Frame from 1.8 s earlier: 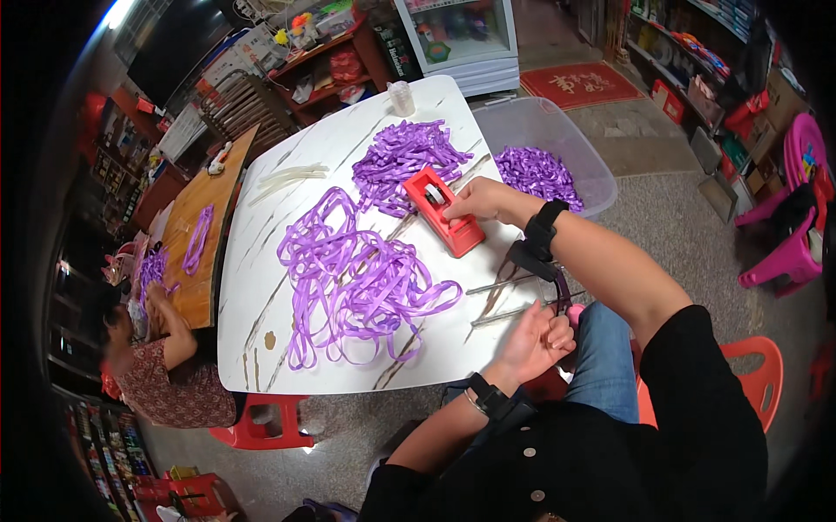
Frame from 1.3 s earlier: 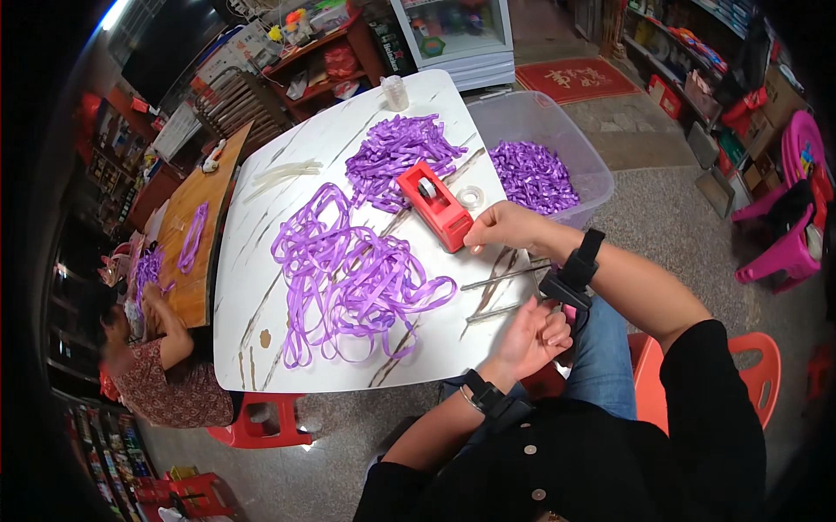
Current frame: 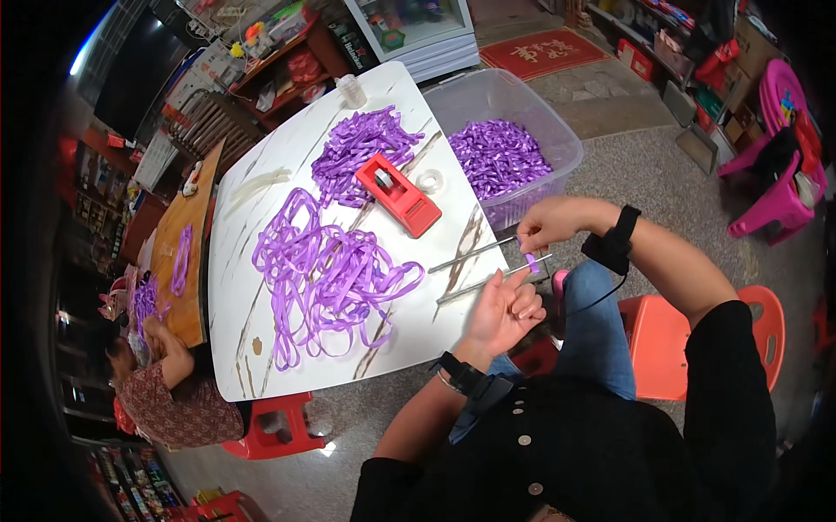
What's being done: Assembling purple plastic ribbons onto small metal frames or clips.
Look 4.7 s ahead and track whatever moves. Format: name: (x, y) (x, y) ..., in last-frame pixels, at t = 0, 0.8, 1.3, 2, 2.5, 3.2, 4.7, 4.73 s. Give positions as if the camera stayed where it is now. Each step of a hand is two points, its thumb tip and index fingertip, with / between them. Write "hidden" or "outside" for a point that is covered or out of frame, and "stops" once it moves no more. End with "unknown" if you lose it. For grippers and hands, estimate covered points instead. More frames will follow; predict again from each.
right hand: (525, 252)/(536, 252) (532, 248)/(549, 225) (517, 262)/(506, 266) (524, 253)/(525, 255) (538, 235)/(530, 250) (517, 258)/(511, 263) (530, 249)/(539, 255) (530, 249)/(539, 256)

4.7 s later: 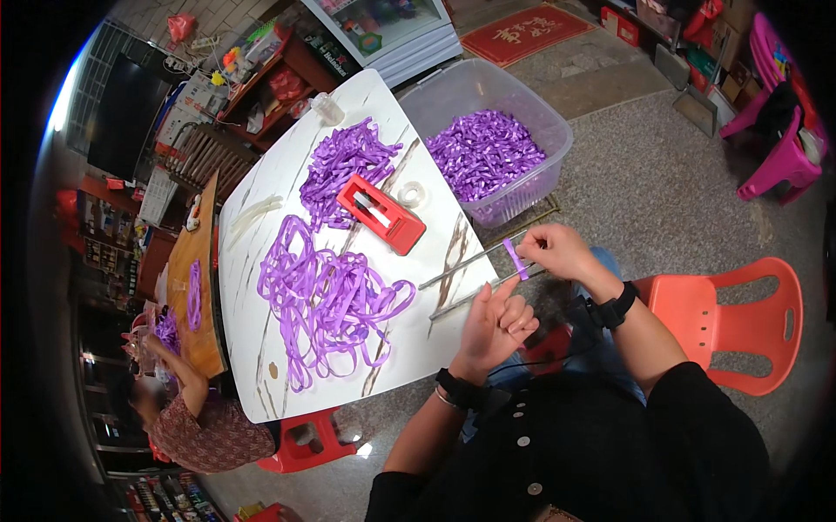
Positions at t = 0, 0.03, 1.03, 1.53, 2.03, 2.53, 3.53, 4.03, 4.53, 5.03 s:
purple ribbon loop: (516, 260) (516, 260) (517, 259) (516, 259) (553, 235) (550, 312) hidden hidden hidden hidden
purple ribbon loop: hidden hidden hidden hidden hidden hidden hidden hidden (261, 257) (293, 304)
left hand: (491, 285)/(524, 278) (491, 285)/(525, 278) (490, 284)/(528, 277) (492, 288)/(532, 287) (459, 280)/(490, 282) (534, 314)/(539, 277) (297, 187)/(278, 183) (373, 297)/(362, 296) (215, 242)/(229, 237) (216, 329)/(259, 331)
right hand: (522, 251)/(533, 256) (522, 251)/(533, 257) (509, 255)/(497, 260) (508, 248)/(498, 257) (554, 225)/(548, 232) (549, 308)/(541, 330) (455, 333)/(459, 338) (460, 333)/(459, 337) (460, 336)/(460, 337) (463, 296)/(448, 277)

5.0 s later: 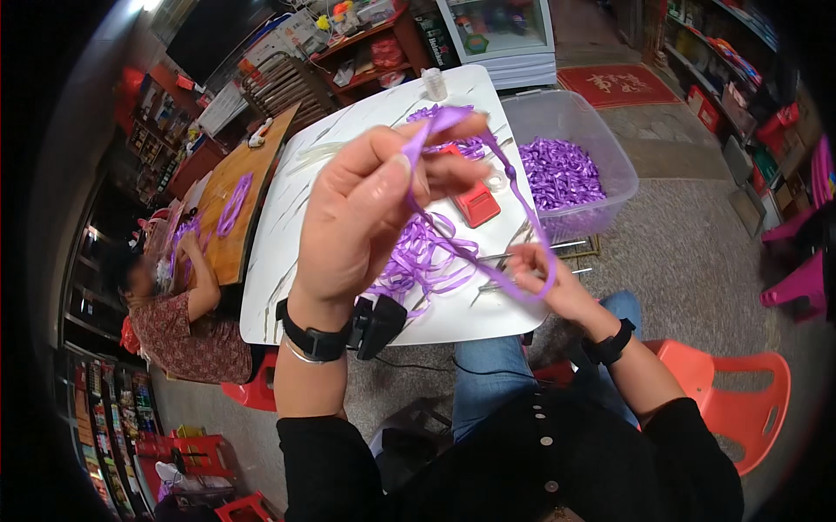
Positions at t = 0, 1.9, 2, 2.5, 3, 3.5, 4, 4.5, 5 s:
purple ribbon loop: (486, 163) (600, 321) (595, 293) (598, 265) (577, 255) (593, 294) (588, 287) (583, 283) (574, 291)
left hand: (393, 155)/(425, 180) (607, 279)/(618, 289) (605, 273)/(616, 278) (591, 233)/(607, 243) (523, 239)/(537, 271) (505, 297)/(505, 317) (522, 285)/(525, 309) (558, 276)/(563, 303) (559, 284)/(560, 314)
right hand: (521, 277)/(511, 258) (646, 280)/(640, 281) (632, 288)/(626, 277) (597, 314)/(585, 324) (631, 315)/(629, 311) (668, 288)/(667, 265) (632, 319)/(642, 276) (571, 305)/(607, 251) (597, 303)/(595, 289)

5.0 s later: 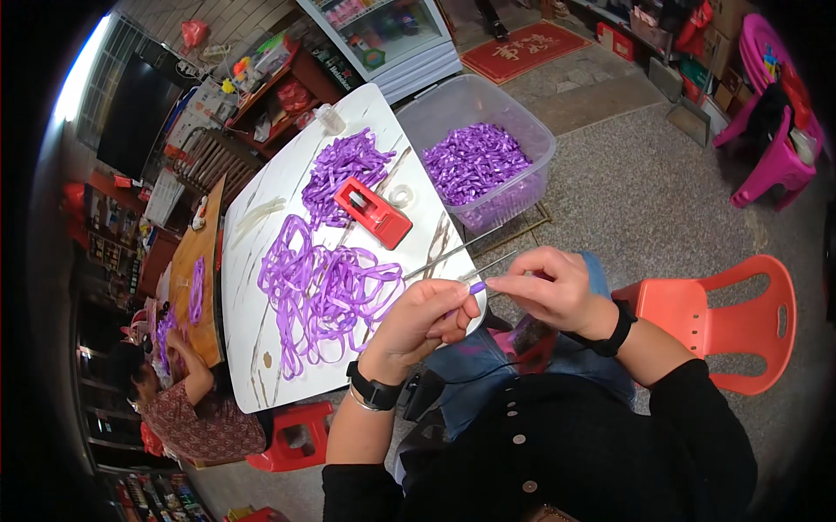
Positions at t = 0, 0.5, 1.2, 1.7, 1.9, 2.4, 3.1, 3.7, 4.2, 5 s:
purple ribbon loop: (478, 288) (484, 309) (506, 321) (494, 317) (504, 318) (519, 319) (516, 227) (496, 250) (503, 271) (530, 315)
left hand: (459, 287)/(471, 315) (470, 303)/(475, 331) (487, 325)/(485, 336) (485, 322)/(485, 334) (489, 326)/(488, 328) (505, 324)/(503, 331) (472, 223)/(475, 225) (482, 235)/(481, 236) (486, 236)/(478, 238) (488, 231)/(477, 234)
right hand: (512, 290)/(496, 281) (513, 302)/(498, 297) (516, 302)/(512, 318) (510, 304)/(509, 318) (513, 304)/(514, 328) (531, 309)/(533, 330) (522, 233)/(515, 239) (502, 257)/(496, 261) (519, 301)/(514, 307) (571, 405)/(563, 405)

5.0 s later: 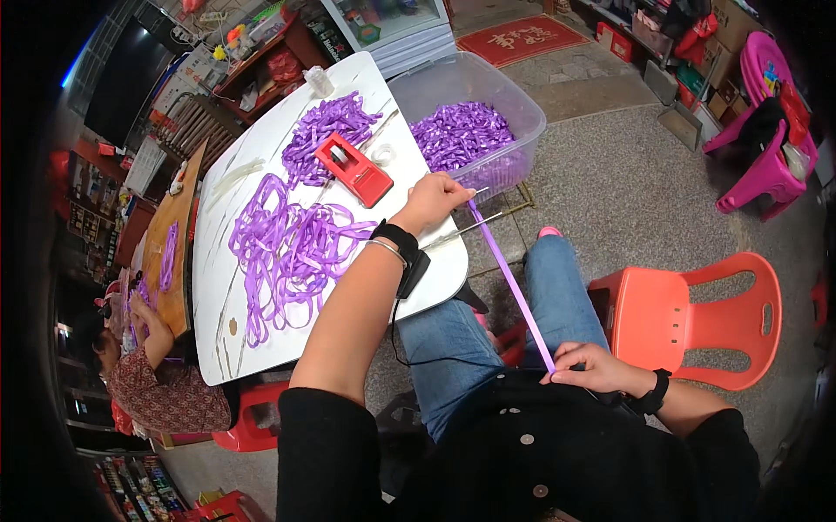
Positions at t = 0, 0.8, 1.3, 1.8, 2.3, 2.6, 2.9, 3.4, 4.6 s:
purple ribbon loop: (512, 284) (511, 284) (505, 283) (515, 282) (513, 220) (452, 140) (452, 175) (484, 232) (469, 193)
left hand: (471, 196)/(460, 200) (473, 194)/(461, 201) (472, 194)/(462, 201) (474, 194)/(464, 202) (469, 201)/(459, 208) (466, 194)/(466, 202) (451, 193)/(450, 204) (468, 206)/(464, 207) (452, 188)/(454, 195)
right hand: (554, 384)/(545, 384) (554, 384)/(543, 388) (546, 390)/(537, 391) (556, 389)/(547, 387) (551, 199)/(535, 216) (424, 62)/(412, 83) (424, 118)/(416, 129) (487, 227)/(485, 239) (459, 150)/(449, 164)

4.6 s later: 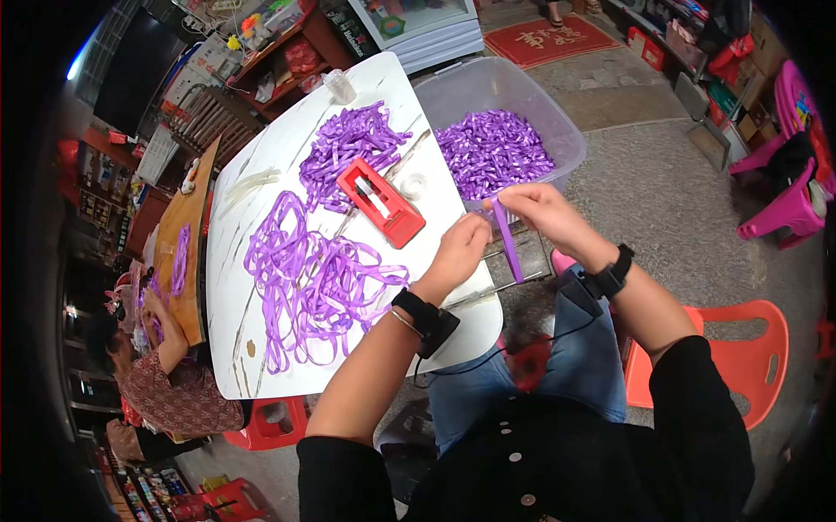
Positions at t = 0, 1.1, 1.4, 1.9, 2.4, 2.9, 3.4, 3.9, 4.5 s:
purple ribbon loop: (507, 240) (511, 266) (512, 266) (510, 265) (510, 262) (514, 264) (514, 277) (512, 277) hidden
piece of clear tape: hidden hidden hidden hidden hidden hidden hidden (376, 194) (394, 216)
left hand: (487, 228)/(488, 234) (506, 250)/(498, 252) (508, 246)/(496, 252) (507, 244)/(494, 251) (490, 298)/(509, 299) (496, 286)/(526, 293) (504, 304)/(514, 297) (508, 301)/(497, 317) (510, 304)/(512, 299)
right hand: (503, 200)/(489, 212) (523, 278)/(520, 287) (519, 278)/(518, 285) (518, 281)/(515, 284) (518, 284)/(516, 289) (525, 282)/(520, 289) (431, 204)/(430, 203) (378, 199)/(392, 205) (403, 229)/(411, 232)

